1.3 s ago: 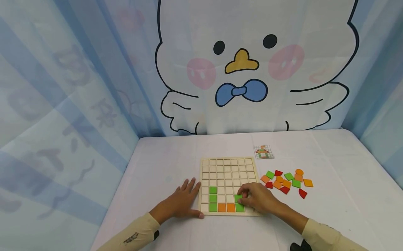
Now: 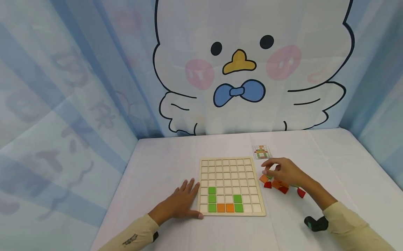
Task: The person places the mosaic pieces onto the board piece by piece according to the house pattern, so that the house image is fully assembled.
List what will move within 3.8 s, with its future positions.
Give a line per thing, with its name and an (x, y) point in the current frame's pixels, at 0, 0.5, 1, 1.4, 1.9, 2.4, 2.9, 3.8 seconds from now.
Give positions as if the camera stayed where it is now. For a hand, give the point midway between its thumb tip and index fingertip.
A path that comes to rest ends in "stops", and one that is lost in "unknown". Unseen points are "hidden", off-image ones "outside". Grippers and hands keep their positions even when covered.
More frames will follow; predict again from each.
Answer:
green square tile: (269, 176) (269, 176) (268, 174) (267, 174) (266, 171) (261, 173) (254, 177) (241, 185)
right hand: (263, 170) (268, 173) (267, 174) (266, 173) (264, 172) (260, 175) (253, 179) (242, 185)

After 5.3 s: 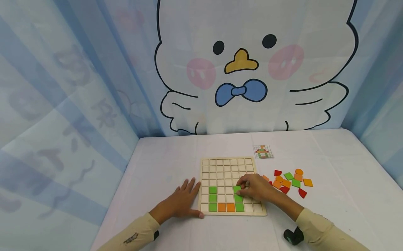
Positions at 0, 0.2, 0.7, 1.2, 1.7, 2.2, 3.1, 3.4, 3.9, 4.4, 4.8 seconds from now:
right hand: (237, 189) (238, 189) (238, 189) (237, 189) (239, 187) (258, 173) (276, 171) (276, 172) (276, 174) (274, 173) (271, 172)

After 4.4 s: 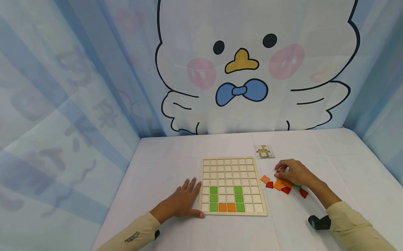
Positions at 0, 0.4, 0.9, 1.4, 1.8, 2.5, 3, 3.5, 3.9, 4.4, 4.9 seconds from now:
red quarter-circle tile: (278, 171) (277, 171) (275, 174) (275, 178) (275, 179) (274, 180) (271, 180) (261, 181) (248, 180) (229, 176) (215, 179)
right hand: (275, 173) (272, 171) (271, 175) (271, 180) (273, 180) (273, 182) (269, 180) (259, 182) (247, 180) (229, 177) (216, 179)

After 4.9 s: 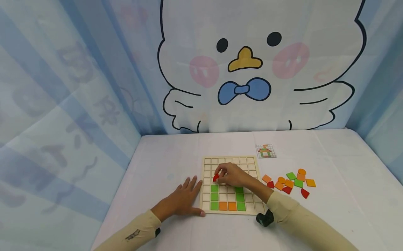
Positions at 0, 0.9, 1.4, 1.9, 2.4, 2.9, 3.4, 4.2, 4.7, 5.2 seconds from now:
red quarter-circle tile: (216, 178) (207, 181) stops
yellow-orange square tile: (310, 183) (310, 183) (310, 183) (310, 183) (310, 183) (310, 183) (310, 183) (311, 181) (309, 179) (292, 178)
right hand: (217, 178) (208, 181) (209, 181) (218, 177) (248, 175) (287, 177) (309, 183) (309, 182) (304, 179) (285, 179)

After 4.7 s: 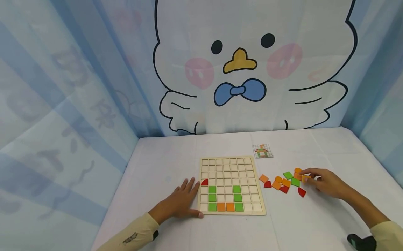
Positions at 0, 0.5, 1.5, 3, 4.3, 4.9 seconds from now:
yellow-orange square tile: (305, 178) (288, 177) (243, 177) (212, 181) stops
right hand: (301, 178) (282, 178) (244, 178) (213, 181) (213, 181) (216, 179)

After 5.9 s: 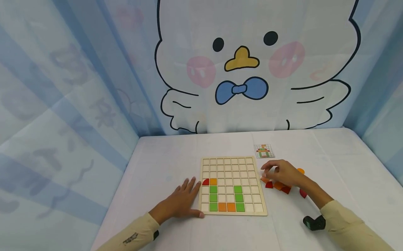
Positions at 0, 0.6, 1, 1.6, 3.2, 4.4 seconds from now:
orange square tile: (264, 179) (265, 179) (264, 178) (264, 176) (232, 178) (221, 181)
right hand: (263, 173) (264, 177) (263, 178) (262, 176) (233, 178) (221, 181)

